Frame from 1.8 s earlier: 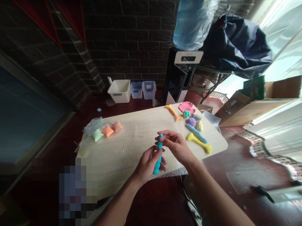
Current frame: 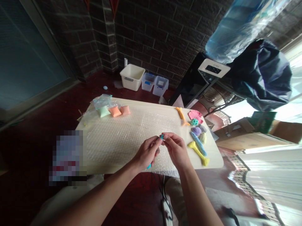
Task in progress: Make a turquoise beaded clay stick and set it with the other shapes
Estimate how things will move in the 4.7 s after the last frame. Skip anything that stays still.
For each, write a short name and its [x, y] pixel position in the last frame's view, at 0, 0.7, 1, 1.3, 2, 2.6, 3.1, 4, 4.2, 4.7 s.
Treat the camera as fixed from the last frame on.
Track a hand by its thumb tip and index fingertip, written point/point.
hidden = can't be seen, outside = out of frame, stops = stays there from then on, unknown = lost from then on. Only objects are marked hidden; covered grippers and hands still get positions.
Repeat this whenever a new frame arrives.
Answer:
turquoise beaded clay stick: [155, 151] [156, 152] [155, 153] [155, 153] [155, 152] [159, 151] [160, 150] [164, 147] [165, 147] [166, 145]
left hand: [162, 137]/[164, 144] [163, 139]/[163, 148] [163, 140]/[165, 149] [162, 141]/[164, 148] [164, 140]/[165, 146] [165, 142]/[164, 148] stops
right hand: [165, 136]/[163, 135] [165, 140]/[163, 137] [167, 143]/[165, 134] [167, 141]/[167, 135] [166, 143]/[165, 133] [169, 143]/[169, 133] [168, 144]/[168, 133] [170, 144]/[170, 133] stops

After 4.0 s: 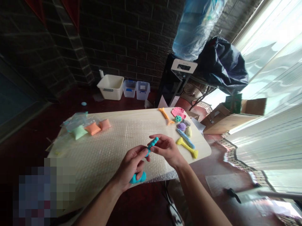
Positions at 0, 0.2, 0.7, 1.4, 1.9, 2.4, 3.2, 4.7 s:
turquoise beaded clay stick: [147, 154] [148, 153] [149, 151] [149, 150] [149, 147] [137, 156] [135, 149] [144, 147]
left hand: [149, 149]/[149, 155] [149, 149]/[149, 155] [149, 149]/[148, 153] [149, 148]/[148, 153] [135, 145]/[142, 148] [114, 139]/[122, 139] [122, 139]/[126, 138] [148, 154]/[146, 156]
right hand: [152, 150]/[151, 138] [152, 151]/[150, 139] [153, 149]/[151, 137] [152, 151]/[150, 139] [153, 145]/[152, 133] [140, 156]/[139, 144] [140, 147]/[141, 144] [145, 150]/[146, 145]

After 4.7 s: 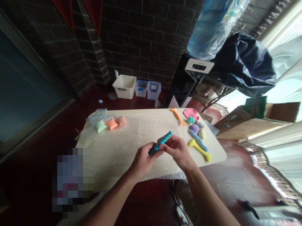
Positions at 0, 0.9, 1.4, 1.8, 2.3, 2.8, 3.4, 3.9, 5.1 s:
turquoise beaded clay stick: [159, 144] [159, 145] [159, 144] [160, 145] [160, 146] [160, 147] [163, 144] [164, 140] [165, 136]
left hand: [163, 151]/[160, 153] [163, 151]/[160, 153] [164, 151]/[161, 154] [166, 152]/[162, 155] [167, 152]/[161, 159] [164, 147]/[165, 153] [166, 150]/[166, 153] [164, 148]/[165, 152] [161, 145]/[164, 149]
right hand: [161, 147]/[161, 143] [160, 149]/[161, 141] [159, 148]/[159, 142] [160, 147]/[161, 142] [160, 144]/[160, 140] [160, 144]/[160, 141] [165, 140]/[163, 137] [163, 144]/[163, 139] [162, 146]/[161, 142]

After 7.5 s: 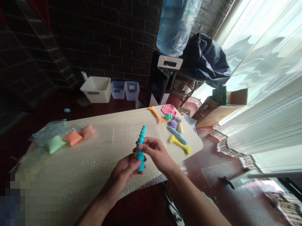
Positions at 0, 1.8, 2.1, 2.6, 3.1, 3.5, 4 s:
turquoise beaded clay stick: [140, 149] [143, 170] [142, 170] [145, 166] [147, 166] [149, 166] [145, 164]
left hand: [140, 159]/[144, 159] [145, 161]/[142, 176] [150, 161]/[145, 168] [150, 163]/[144, 172] unknown
right hand: [138, 148]/[138, 149] [145, 136]/[143, 148] [148, 134]/[142, 138] [147, 143]/[143, 139] [150, 139]/[145, 139] [153, 140]/[142, 149] [162, 130]/[147, 138]

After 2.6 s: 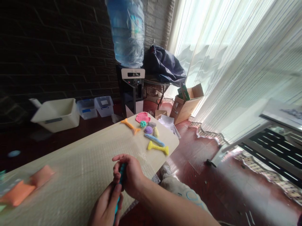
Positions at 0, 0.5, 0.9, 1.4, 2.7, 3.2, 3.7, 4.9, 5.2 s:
turquoise beaded clay stick: [119, 187] [123, 185] [126, 184] [121, 184] [101, 170] [147, 140] [149, 142] [147, 149] [147, 150]
right hand: [120, 161]/[114, 158] [122, 156]/[116, 158] [119, 157]/[112, 170] [131, 142]/[117, 156] [103, 190]/[110, 178] [145, 149]/[149, 150] [149, 151]/[151, 151] [149, 153]/[149, 151] [149, 155]/[148, 152]

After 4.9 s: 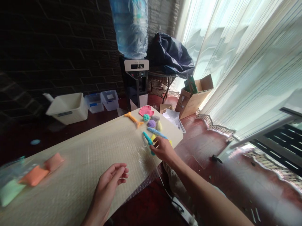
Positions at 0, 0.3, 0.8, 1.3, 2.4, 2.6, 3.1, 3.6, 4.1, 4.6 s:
clear bubble wrap sheet: [125, 165] [125, 165] [125, 165] [122, 170] [116, 168] [117, 167] [116, 161] [116, 161] [116, 159] [108, 163]
left hand: [127, 166]/[126, 166] [127, 166]/[127, 167] [129, 167]/[130, 169] [116, 169]/[113, 158] [97, 176]/[90, 168] [96, 176]/[89, 167] [96, 175]/[88, 167] [94, 179]/[88, 169] [93, 183]/[83, 170] [71, 184]/[73, 176]
right hand: [151, 146]/[152, 144] [151, 148]/[151, 146] [151, 145]/[152, 144] [129, 169]/[126, 154] [113, 173]/[118, 153] [113, 172]/[117, 153] [111, 170]/[115, 151] [112, 168]/[115, 150] [115, 162]/[115, 148] [79, 170]/[82, 156]

